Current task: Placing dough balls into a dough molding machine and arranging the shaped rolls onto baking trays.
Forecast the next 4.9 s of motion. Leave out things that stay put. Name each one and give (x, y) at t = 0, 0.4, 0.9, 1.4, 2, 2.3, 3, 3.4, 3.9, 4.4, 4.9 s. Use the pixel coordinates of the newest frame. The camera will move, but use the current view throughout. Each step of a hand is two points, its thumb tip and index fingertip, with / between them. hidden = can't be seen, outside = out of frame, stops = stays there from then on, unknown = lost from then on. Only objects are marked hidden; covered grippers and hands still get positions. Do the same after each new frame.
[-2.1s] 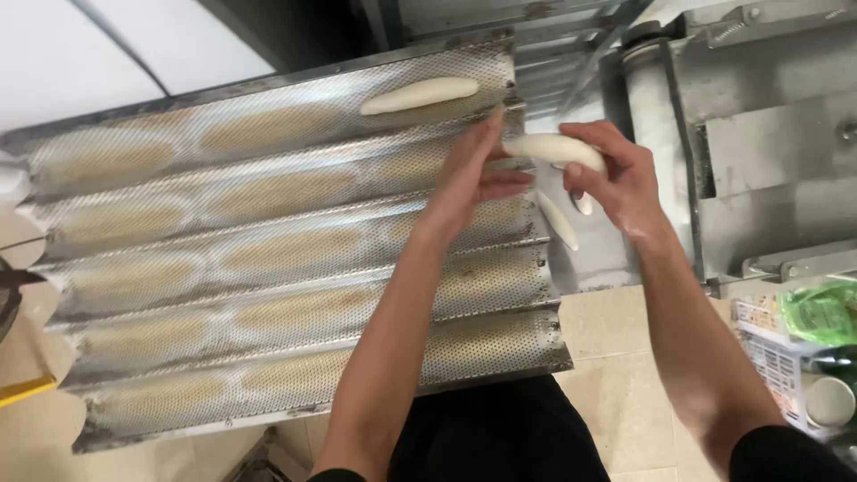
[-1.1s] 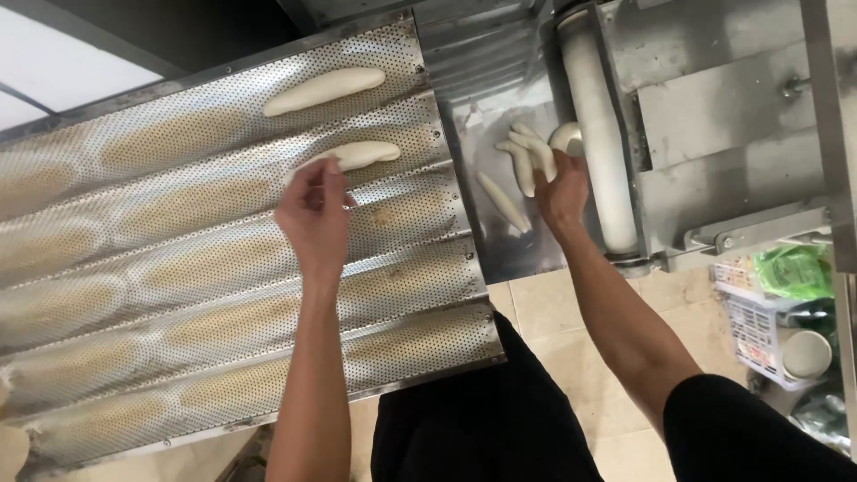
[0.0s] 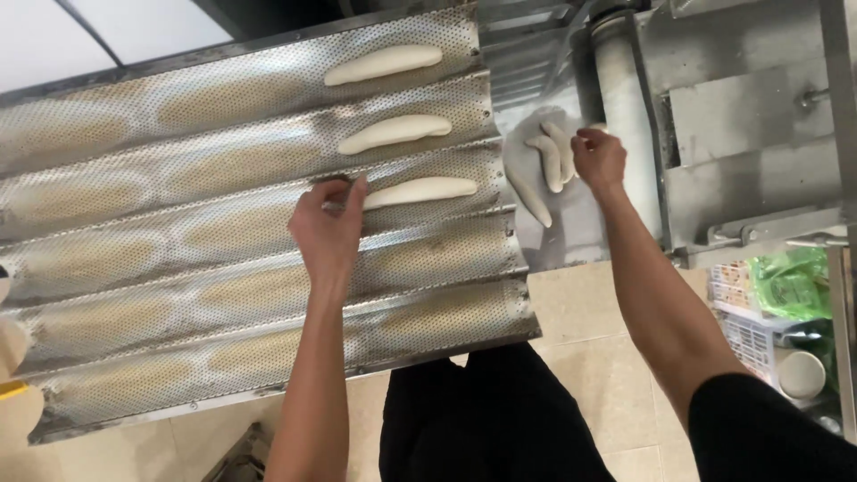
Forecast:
shaped dough roll: (419, 190) (409, 157) stops
shaped dough roll: (561, 145) (565, 154) (504, 214) (418, 256) (445, 265) stops
shaped dough roll: (603, 140) (603, 140) (603, 140) (603, 140) (585, 133) (497, 235) (458, 280) (426, 279) stops
shaped dough roll: (548, 159) (548, 159) (548, 159) (548, 159) (548, 159) (548, 159) (548, 159) (546, 148) (292, 289) (262, 295) (283, 316)
shaped dough roll: (528, 191) (528, 191) (528, 191) (528, 191) (528, 191) (528, 191) (528, 191) (528, 191) (528, 191) (528, 191) (527, 167)
left hand: (368, 185)/(349, 185) (433, 187)/(424, 178) (473, 201)/(479, 196) (392, 237)/(373, 251) (483, 220)/(486, 222) (473, 227)/(473, 209) (425, 261)/(403, 264) (460, 219)/(456, 207) (269, 268)/(285, 267) (231, 290)/(195, 296) (409, 199)/(404, 205)
right hand: (574, 135)/(575, 132) (559, 170)/(576, 149) (513, 209)/(500, 184) (552, 158)/(544, 157) (606, 148)/(585, 147) (529, 210)/(511, 227) (557, 156)/(561, 147) (555, 147)/(548, 142) (322, 292)/(313, 263) (478, 150)/(476, 141) (530, 172)/(533, 163)

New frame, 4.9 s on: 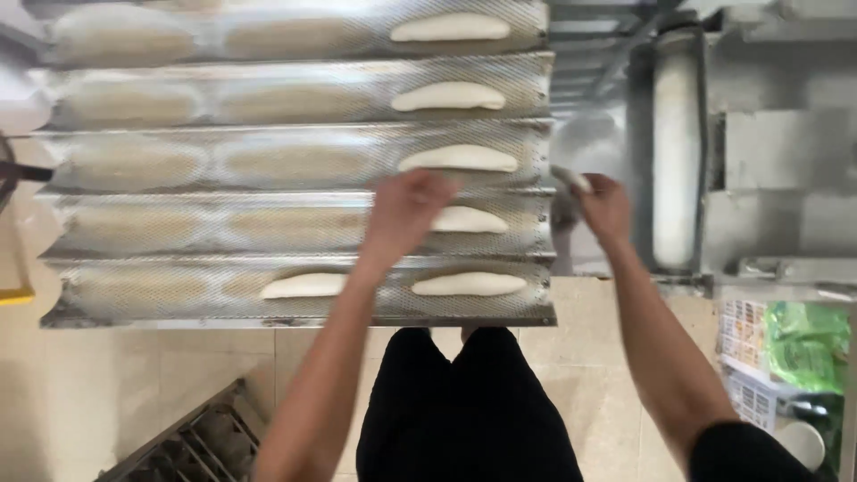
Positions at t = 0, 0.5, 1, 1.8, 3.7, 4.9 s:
shaped dough roll: (573, 181) (353, 214) (270, 210) hidden hidden hidden
left hand: (456, 187)/(448, 193) (327, 202)/(347, 196) (228, 187)/(208, 185) outside unknown
right hand: (574, 187)/(579, 178) (369, 233)/(363, 196) (381, 221)/(377, 195) outside outside outside

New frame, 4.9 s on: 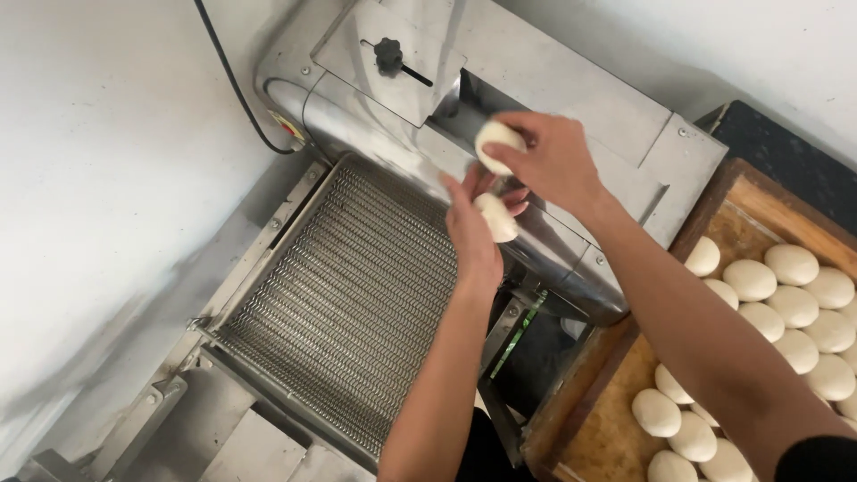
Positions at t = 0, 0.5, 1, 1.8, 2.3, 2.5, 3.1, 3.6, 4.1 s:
round dough ball: (494, 218) (520, 166) (448, 133) hidden hidden hidden hidden hidden hidden
round dough ball: hidden hidden hidden outside (813, 253) (723, 210) (411, 158) hidden hidden
round dough ball: (700, 256) (700, 256) (700, 256) (616, 202) (585, 257) (572, 279) (418, 255) (458, 217) (441, 140)
round dough ball: (719, 296) (719, 296) (719, 296) (719, 296) (633, 280) (606, 275) (426, 215) (446, 155) hidden
left hand: (451, 175)/(488, 161) (447, 174)/(490, 142) (653, 241)/(653, 220) (584, 173)/(578, 166) (559, 244)/(564, 223) (584, 275)/(575, 228) (402, 206)/(431, 199) (406, 194)/(458, 172) (425, 222)/(450, 188)
right hand: (487, 146)/(492, 120) (511, 176)/(515, 139) (705, 159)/(696, 143) outside unknown

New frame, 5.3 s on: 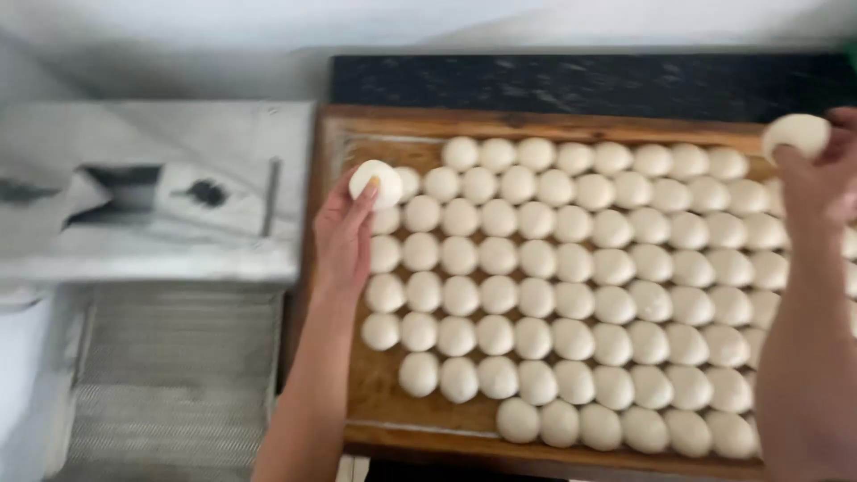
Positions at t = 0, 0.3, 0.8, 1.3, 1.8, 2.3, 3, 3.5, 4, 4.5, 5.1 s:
round dough ball: (795, 139) (429, 195) (181, 250) hidden hidden hidden hidden hidden hidden hidden hidden
round dough ball: (375, 185) (274, 268) (193, 330) (213, 221) hidden hidden hidden hidden hidden hidden hidden
left hand: (372, 190)/(364, 168) (252, 277)/(264, 251) (165, 346)/(193, 313) (174, 335)/(204, 288) outside outside outside outside outside outside outside
right hand: (764, 155)/(799, 123) (434, 211)/(429, 174) (189, 257)/(187, 229) (216, 215)/(208, 192) (327, 244)/(316, 227) outside outside outside outside outside outside

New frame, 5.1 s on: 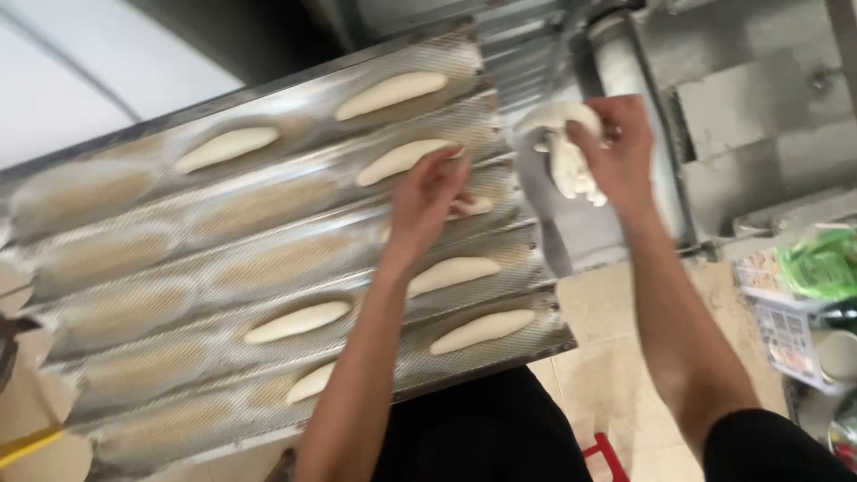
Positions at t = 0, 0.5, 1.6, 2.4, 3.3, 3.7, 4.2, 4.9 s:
shaped dough roll: (562, 115) (261, 224) (309, 218) stops
shaped dough roll: hidden hidden (611, 149) (268, 253) (304, 269) stops
shaped dough roll: hidden hidden hidden hidden (613, 135) (409, 182) (82, 240) (113, 214)
left hand: (459, 170)/(454, 149) (220, 215)/(238, 212) (472, 172)/(470, 164) (236, 259)/(228, 259) (483, 195)/(476, 187) (379, 164)/(412, 151) (77, 222)/(86, 222) (154, 210)/(150, 208)
right hand: (567, 129)/(579, 110) (279, 231)/(269, 201) (613, 147)/(614, 141) (321, 241)/(308, 216) (610, 139)/(630, 117) (446, 183)/(430, 146) (127, 236)/(105, 221) (607, 151)/(615, 140)

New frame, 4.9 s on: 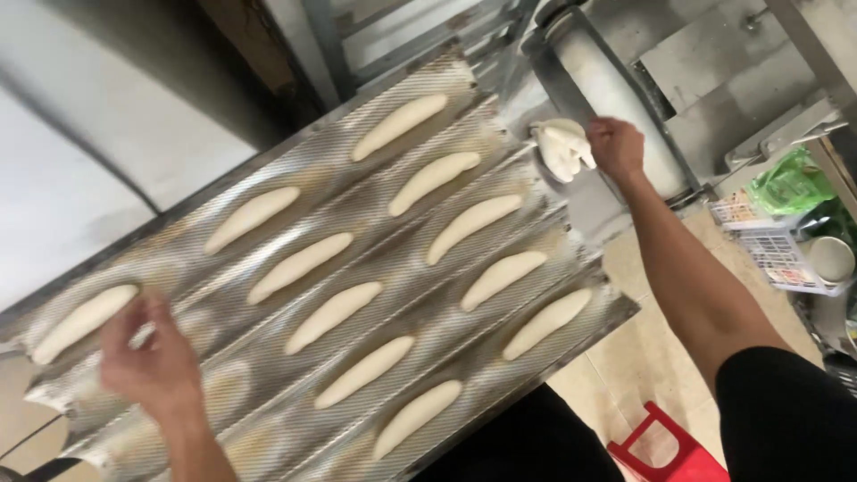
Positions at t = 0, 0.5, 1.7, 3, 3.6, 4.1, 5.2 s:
shaped dough roll: hidden (570, 127) (190, 337) (183, 353) stops
shaped dough roll: hidden hidden hidden (561, 143) (222, 377) (228, 393) (228, 393)
left hand: (155, 303)/(150, 301) (459, 200)/(452, 189) (154, 354)/(135, 357) (497, 174)/(493, 159) (189, 381)/(188, 382) (172, 398)/(151, 402) (618, 192)/(603, 175)
right hand: (586, 131)/(590, 118) (578, 136)/(580, 132) (229, 340)/(196, 323) (585, 154)/(569, 119) (239, 392)/(222, 376) (440, 207)/(430, 190) (670, 118)/(667, 99)

